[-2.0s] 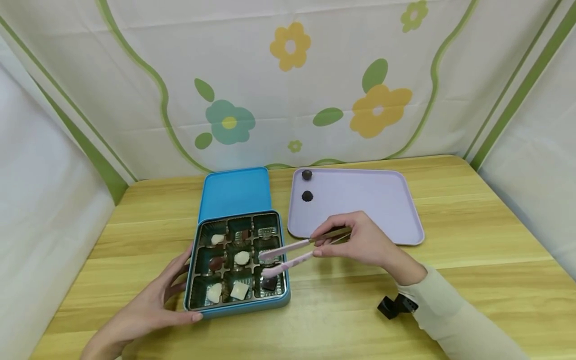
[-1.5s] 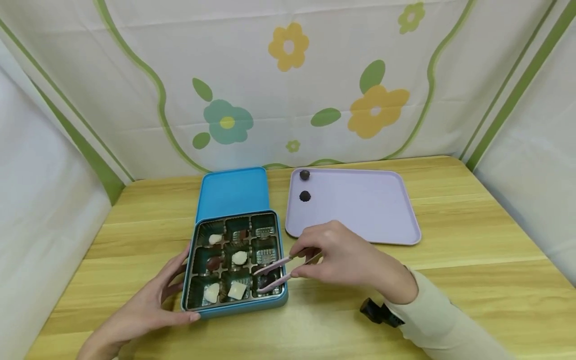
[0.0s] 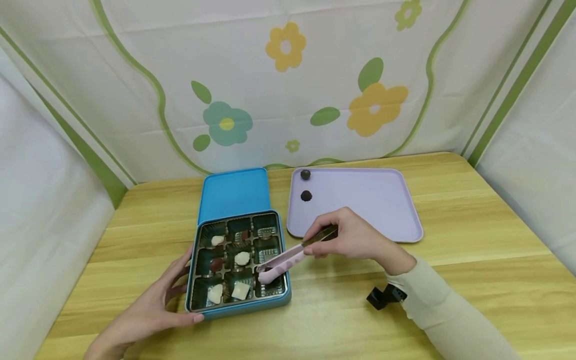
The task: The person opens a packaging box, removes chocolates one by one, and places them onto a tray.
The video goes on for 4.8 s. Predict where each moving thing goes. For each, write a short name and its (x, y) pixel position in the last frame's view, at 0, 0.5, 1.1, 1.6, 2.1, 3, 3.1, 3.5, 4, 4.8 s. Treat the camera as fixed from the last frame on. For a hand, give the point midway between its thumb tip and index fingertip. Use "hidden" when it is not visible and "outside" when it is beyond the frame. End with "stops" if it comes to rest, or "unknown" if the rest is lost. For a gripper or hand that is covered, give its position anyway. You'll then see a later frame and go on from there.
pink paw-shaped tongs: (296, 253) (303, 251) (306, 252) (319, 231) (335, 213) stops
square dark chocolate: (269, 279) (271, 271) (273, 270) (283, 243) (305, 220) (307, 219) (306, 220) (307, 217) (306, 218) (306, 222)
right hand: (305, 251) (313, 250) (316, 251) (331, 229) (344, 214) stops

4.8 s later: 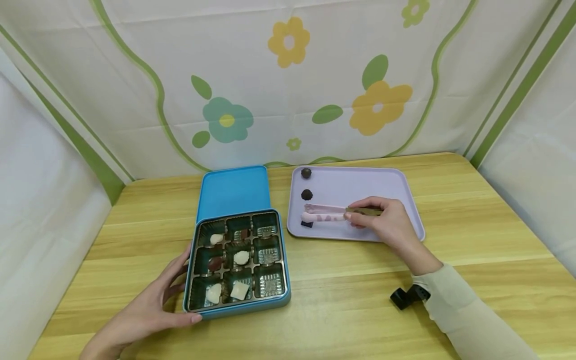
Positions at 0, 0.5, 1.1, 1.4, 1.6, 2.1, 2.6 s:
pink paw-shaped tongs: (338, 214) (337, 215) (337, 213) (336, 212) (330, 212) (297, 219) hidden
right hand: (348, 213) (346, 214) (347, 213) (345, 212) (339, 213) (307, 219) unknown

